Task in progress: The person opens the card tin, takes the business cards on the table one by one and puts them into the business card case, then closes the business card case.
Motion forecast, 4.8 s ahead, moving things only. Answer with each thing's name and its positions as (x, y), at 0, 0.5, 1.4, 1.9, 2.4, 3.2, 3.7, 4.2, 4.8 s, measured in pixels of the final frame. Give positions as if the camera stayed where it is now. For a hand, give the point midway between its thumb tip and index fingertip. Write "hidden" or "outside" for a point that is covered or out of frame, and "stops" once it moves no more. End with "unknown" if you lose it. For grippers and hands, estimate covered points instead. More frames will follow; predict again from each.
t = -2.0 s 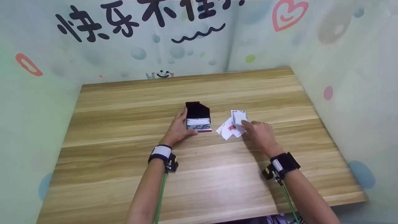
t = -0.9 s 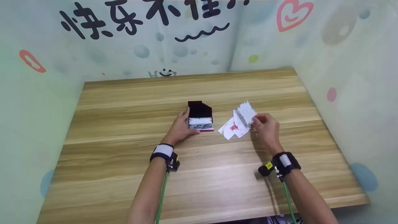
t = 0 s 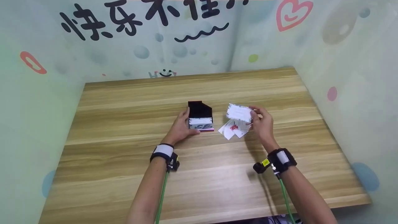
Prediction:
white card with blue-green floral border: (239, 113) (237, 113) (216, 112) (207, 113) (202, 115) (200, 116) (200, 119) (200, 122) (200, 122)
right hand: (250, 105) (246, 105) (225, 102) (215, 103) (210, 104) (208, 105) (207, 110) (208, 114) (207, 114)

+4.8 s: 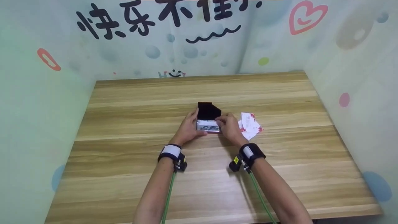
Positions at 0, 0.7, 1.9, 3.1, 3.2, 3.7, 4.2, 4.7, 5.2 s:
white card with red flowers: (248, 121) (248, 121) (248, 122) (238, 122) (237, 122) (237, 124) stops
right hand: (215, 116) (218, 114) (249, 123) (244, 118) (243, 119) (242, 118) (242, 121) stops

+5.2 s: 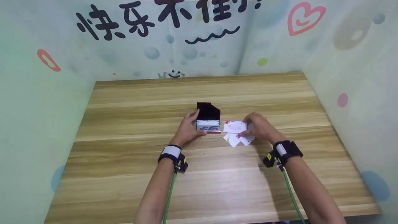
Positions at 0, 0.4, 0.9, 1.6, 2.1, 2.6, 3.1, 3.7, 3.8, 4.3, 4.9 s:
white card with red flowers: (235, 127) (235, 125) (229, 116) (215, 114) (210, 116) (209, 116) (208, 116) (208, 117) (208, 117) (208, 119) (207, 123)
right hand: (240, 125) (240, 122) (234, 113) (221, 110) (215, 111) (214, 112) (213, 112) (213, 112) (213, 112) (213, 113) (214, 117)

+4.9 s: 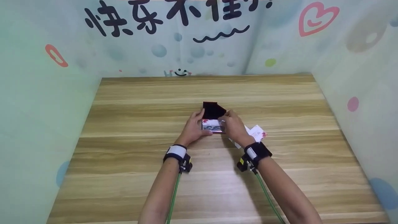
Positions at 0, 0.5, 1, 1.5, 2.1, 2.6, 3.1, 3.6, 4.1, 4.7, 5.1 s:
white card with red flowers: (256, 133) (256, 133) (256, 136) (256, 139) (255, 139) (256, 141) (256, 142) (255, 142) (251, 137) (236, 127) (228, 121)
right hand: (220, 117) (219, 117) (232, 123) (248, 134) (257, 132) (259, 136) (260, 138) (259, 140) (255, 135) (241, 125) (233, 119)

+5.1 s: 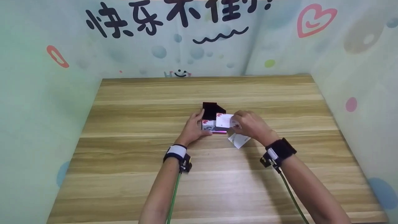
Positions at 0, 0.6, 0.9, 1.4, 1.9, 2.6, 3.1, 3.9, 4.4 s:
white card with red flowers: (227, 121) (216, 120) (213, 118) (212, 119) (211, 119) (210, 122) stops
right hand: (232, 119) (222, 118) (219, 118) (218, 116) (217, 115) (215, 123) (216, 125) (231, 128) (242, 134)

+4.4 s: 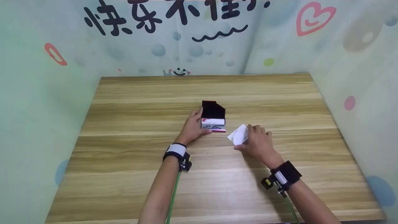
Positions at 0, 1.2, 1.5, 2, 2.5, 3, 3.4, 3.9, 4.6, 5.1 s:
pair of white business cards: (239, 135) (239, 133) (241, 129) (240, 126) (234, 115) (219, 111) (215, 113) (210, 114) (209, 118) (208, 119)
right hand: (241, 132) (240, 130) (243, 124) (248, 122) (242, 112) (229, 107) (225, 107) (220, 108) (218, 113) (218, 116)

